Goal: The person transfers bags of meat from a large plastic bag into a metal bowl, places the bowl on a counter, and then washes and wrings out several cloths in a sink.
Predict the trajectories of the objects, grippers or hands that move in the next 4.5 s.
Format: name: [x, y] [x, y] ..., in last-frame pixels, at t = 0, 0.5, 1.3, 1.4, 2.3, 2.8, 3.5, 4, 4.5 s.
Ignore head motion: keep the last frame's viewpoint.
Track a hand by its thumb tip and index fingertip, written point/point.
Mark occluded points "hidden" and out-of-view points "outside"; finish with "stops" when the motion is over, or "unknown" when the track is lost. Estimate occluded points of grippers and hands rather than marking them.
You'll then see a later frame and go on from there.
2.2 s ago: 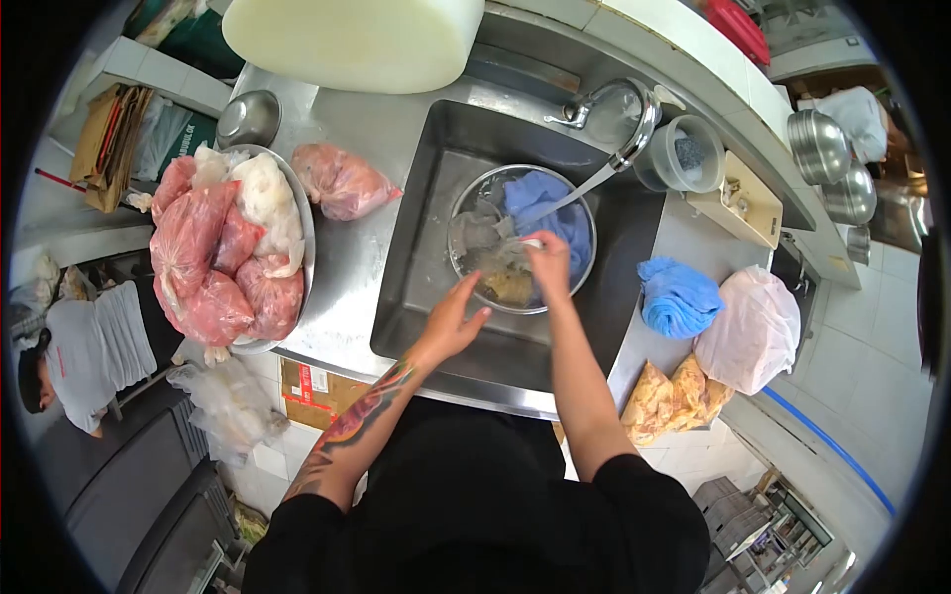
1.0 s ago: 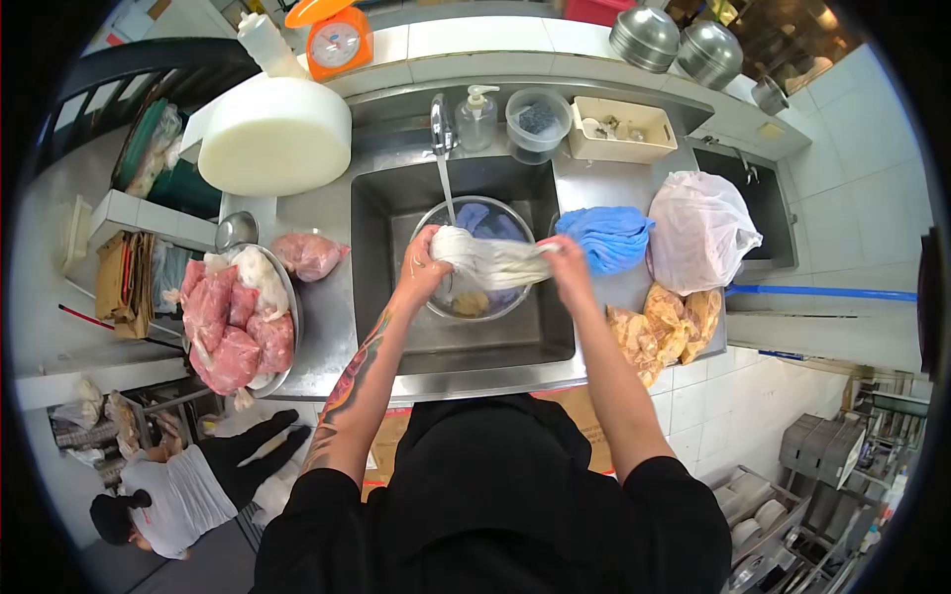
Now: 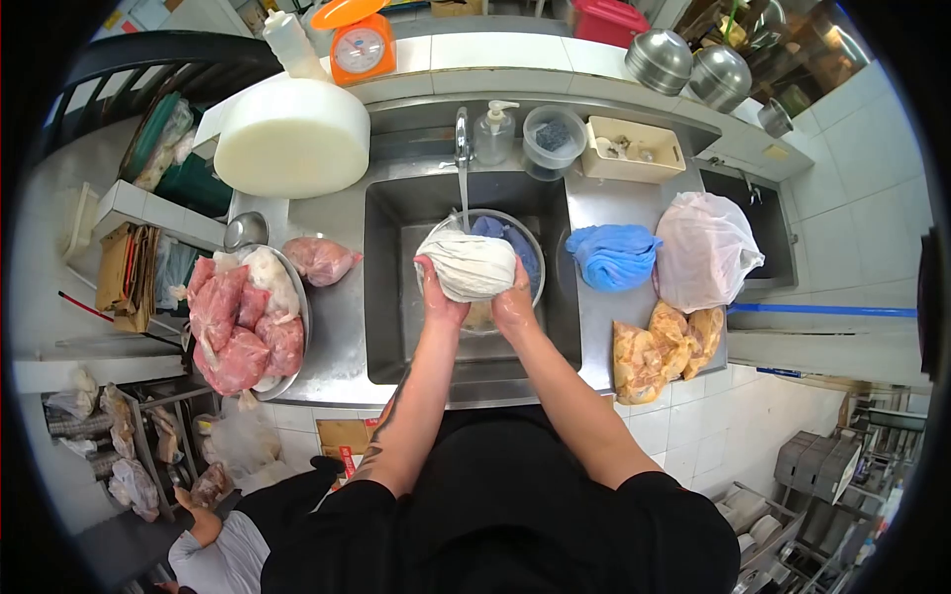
white cloth: [470, 264] [483, 264] [462, 264] [462, 266] [563, 327] [608, 286] [617, 296] stops
lavender-blue cloth: [510, 242] [510, 242] [510, 242] [510, 242] [510, 242] [510, 242] [510, 242] [503, 264] [491, 265]
left hand: [413, 253]/[452, 232] [500, 276]/[489, 237] [487, 253]/[492, 254] [483, 262]/[495, 257] [554, 280]/[566, 300] [513, 309]/[516, 306] [508, 306]/[505, 300] [476, 291]/[479, 292] [503, 281]/[501, 269]
right hand: [484, 262]/[492, 240] [512, 231]/[490, 230] [455, 297]/[458, 287] [448, 297]/[454, 291] [594, 304]/[599, 297] [587, 284]/[635, 267] [541, 308]/[542, 293] [514, 287]/[526, 276] [503, 279]/[506, 280]

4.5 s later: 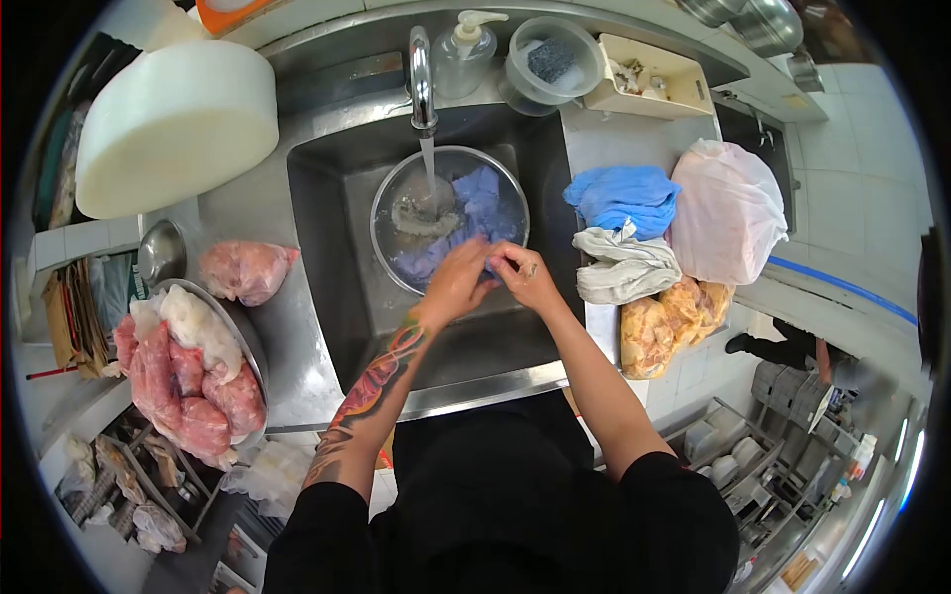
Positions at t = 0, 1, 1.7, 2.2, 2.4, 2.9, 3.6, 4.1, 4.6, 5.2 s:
lavender-blue cloth: [468, 230] [541, 254] [461, 264] [630, 279] [602, 277] [440, 267] [649, 266] [454, 274] [432, 261] [481, 262]
left hand: [491, 262]/[487, 246] [489, 266]/[495, 267] [437, 288]/[433, 272] [447, 291]/[445, 273] [448, 286]/[445, 270] [454, 312]/[432, 276] [488, 270]/[489, 248] [490, 326]/[493, 291] [412, 271]/[440, 248] [498, 299]/[487, 248]
right hand: [490, 260]/[494, 259] [573, 243]/[555, 246] [474, 266]/[490, 269] [736, 400]/[765, 320] [699, 388]/[714, 311] [459, 260]/[467, 264] [836, 318]/[820, 317] [474, 279]/[488, 234] [461, 311]/[444, 248] [537, 237]/[483, 243]

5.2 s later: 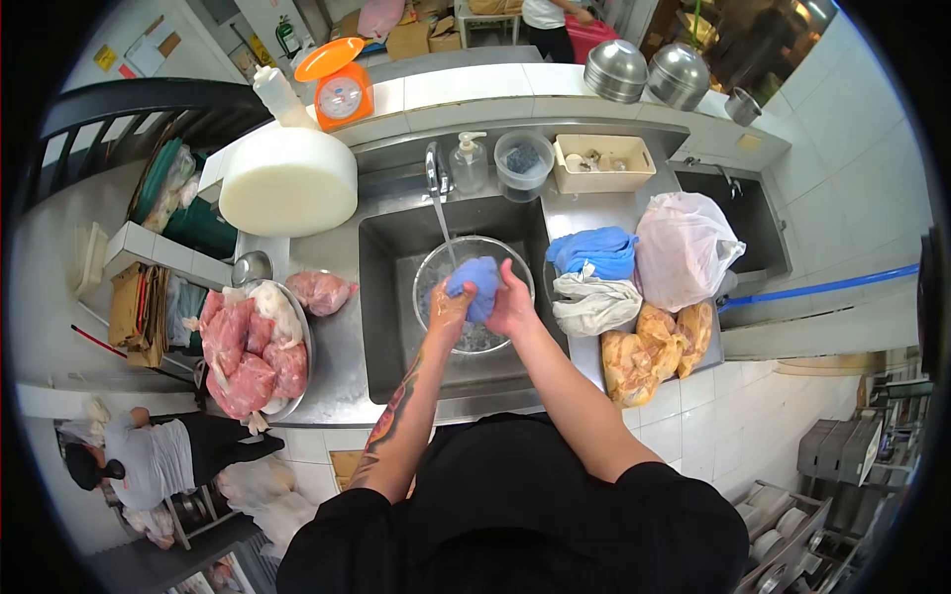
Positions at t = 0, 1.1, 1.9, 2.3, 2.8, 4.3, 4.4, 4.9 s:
lavender-blue cloth: [474, 287] [465, 297] [436, 294] [432, 335] [588, 258] [589, 271] stops
gray cloth: [492, 287] [492, 287] [492, 287] [492, 287] [492, 287] [489, 265] [481, 266] [478, 314]
left hand: [469, 281]/[472, 268] [462, 307]/[461, 297] [453, 287]/[457, 287] [459, 316]/[457, 310] [529, 258]/[548, 266] [476, 304]/[469, 306] [477, 293]/[473, 293] [468, 312]/[470, 300]
right hand: [502, 259]/[472, 268] [467, 266]/[450, 264] [416, 309]/[424, 305] [421, 337]/[421, 338] [596, 249]/[621, 227] [483, 223]/[489, 227] [480, 248]/[485, 234] [478, 310]/[482, 309]

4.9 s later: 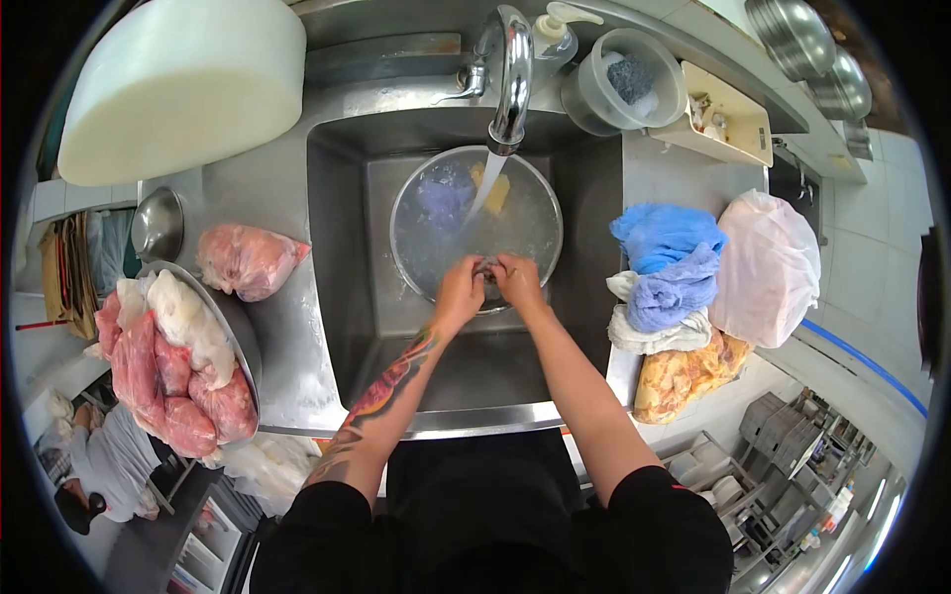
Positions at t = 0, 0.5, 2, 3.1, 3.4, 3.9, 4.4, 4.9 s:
gray cloth: [487, 272] [488, 277] [477, 283] [481, 281] [514, 355] [510, 302] [480, 299] [461, 314]
lavender-blue cloth: [444, 200] [444, 200] [489, 261] [440, 275] [509, 338] [491, 245] [474, 214] [454, 227]
small yellow cloth: [492, 189] [492, 189] [492, 189] [503, 280] [509, 334] [550, 262] [539, 258] [526, 253]
left hand: [477, 275]/[482, 257] [448, 277]/[449, 266] [470, 269]/[474, 265] [460, 336]/[440, 302] [519, 338]/[485, 260] [488, 317]/[492, 264] [450, 332]/[456, 258] [366, 329]/[435, 233]
right hand: [490, 268]/[495, 265] [519, 288]/[531, 306] [495, 272]/[501, 249] [471, 254]/[474, 258] [548, 357]/[532, 361] [594, 289]/[586, 273] [539, 287]/[546, 234] [490, 309]/[543, 246]

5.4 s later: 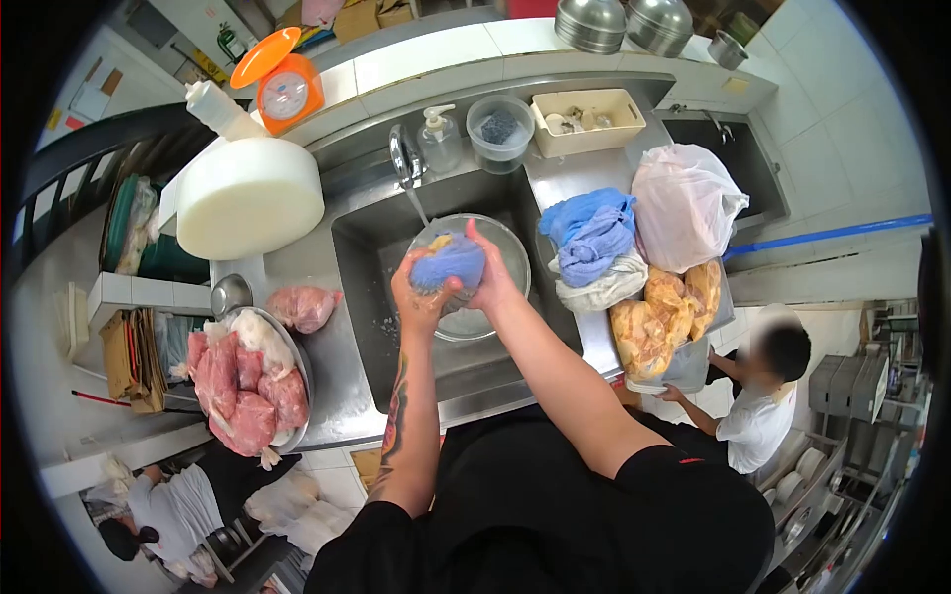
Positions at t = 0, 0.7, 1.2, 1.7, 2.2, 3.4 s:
gray cloth: [450, 294] [418, 268] [409, 268] [424, 317] [565, 292] [624, 272]
lavender-blue cloth: [447, 266] [412, 269] [424, 298] [426, 341] [594, 263] hidden
left hand: [456, 277]/[432, 251] [403, 246]/[428, 249] [441, 278]/[443, 279] [460, 308]/[445, 304] [557, 247]/[575, 260] [433, 434]/[430, 411]
right hand: [475, 215]/[435, 232] [411, 268]/[406, 241] [437, 294]/[427, 285] [439, 340]/[436, 337] [611, 257]/[644, 235] [556, 544]/[555, 541]

